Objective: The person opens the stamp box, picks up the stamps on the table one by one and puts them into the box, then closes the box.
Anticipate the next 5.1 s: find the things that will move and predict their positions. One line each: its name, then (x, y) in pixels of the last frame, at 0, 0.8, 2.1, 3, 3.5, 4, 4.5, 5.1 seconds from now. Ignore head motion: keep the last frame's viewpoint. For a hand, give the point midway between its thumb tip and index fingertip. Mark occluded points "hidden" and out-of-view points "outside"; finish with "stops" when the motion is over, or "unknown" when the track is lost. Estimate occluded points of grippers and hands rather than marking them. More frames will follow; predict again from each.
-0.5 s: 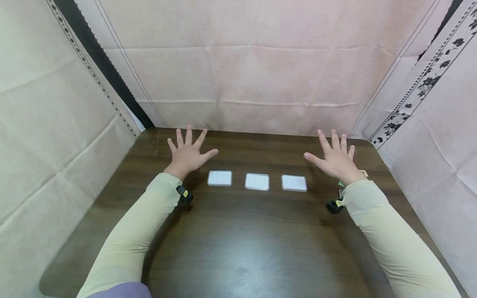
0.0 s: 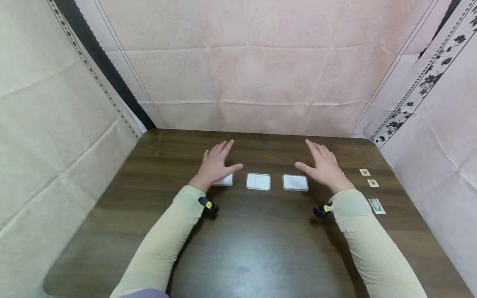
clear plastic box lid: (295, 182) (295, 182) (294, 181) (290, 162) (289, 157) stops
left hand: (236, 152) (283, 179) (285, 176) (283, 160) (282, 155) (282, 157) (281, 156) (272, 153)
right hand: (300, 152) (298, 182) (298, 178) (297, 161) (295, 156) stops

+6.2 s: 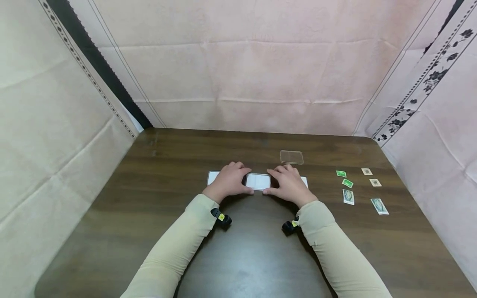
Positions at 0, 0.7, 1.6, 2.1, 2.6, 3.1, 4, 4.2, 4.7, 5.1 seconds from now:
clear plastic box lid: (258, 181) (258, 182) (258, 181) (258, 180) (258, 179) (259, 178) (259, 160) stops
left hand: (251, 181) (251, 183) (251, 182) (251, 181) (250, 181) (250, 180) (251, 162) (252, 157) stops
right hand: (263, 181) (262, 182) (262, 182) (262, 181) (263, 180) (263, 179) (264, 161) (265, 157) stops

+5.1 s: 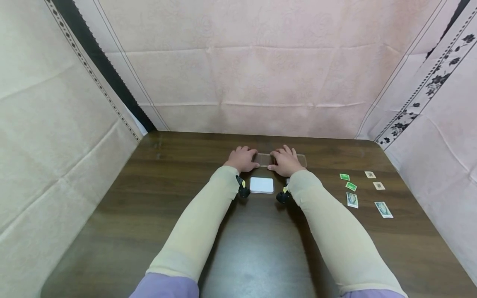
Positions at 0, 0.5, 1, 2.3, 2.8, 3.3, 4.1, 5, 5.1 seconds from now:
clear plastic box lid: (225, 180) (225, 180) (225, 180) (227, 181) (228, 180) (227, 180) (226, 172) (231, 158) (231, 158)
left hand: (257, 158) (257, 158) (248, 154) (218, 182) (219, 183) (219, 183) (220, 174) (225, 159) (225, 159)
right hand: (267, 160) (268, 160) (274, 154) (228, 180) (229, 181) (229, 181) (230, 172) (234, 159) (234, 159)

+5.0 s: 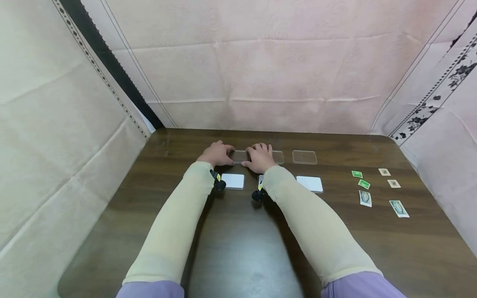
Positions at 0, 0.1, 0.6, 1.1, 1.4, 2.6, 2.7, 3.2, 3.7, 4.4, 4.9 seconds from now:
left hand: (233, 157) (233, 156) (233, 156) (237, 154) (246, 155) (295, 178) (297, 179) (299, 180) stops
right hand: (242, 156) (242, 156) (242, 155) (248, 151) (263, 154) (351, 168) (357, 169) (362, 178) (361, 183) (362, 182) (360, 179)

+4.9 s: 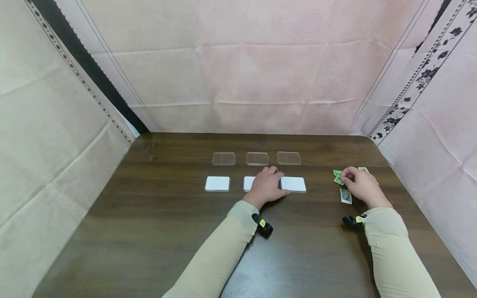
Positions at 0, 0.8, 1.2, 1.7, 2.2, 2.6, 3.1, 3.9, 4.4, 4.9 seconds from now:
small green stamp: (339, 180) (306, 176) (294, 178) (288, 182) stops
right hand: (340, 178) (309, 176) (297, 178) (289, 179) (287, 179) (286, 180) (287, 178) (307, 168) (336, 169) (336, 171)

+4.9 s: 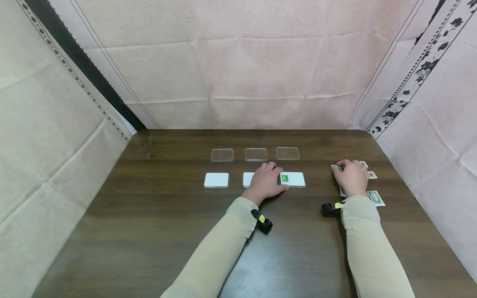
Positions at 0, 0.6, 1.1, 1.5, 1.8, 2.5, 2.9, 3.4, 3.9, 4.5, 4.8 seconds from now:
small green stamp: (335, 167) (325, 169) (321, 172) (320, 170) (319, 170) (318, 167) (310, 169) (300, 175) (298, 177) stops
right hand: (335, 166) (323, 168) (320, 170) (320, 170) (319, 169) (316, 165) (309, 166) (299, 171) (295, 174) stops

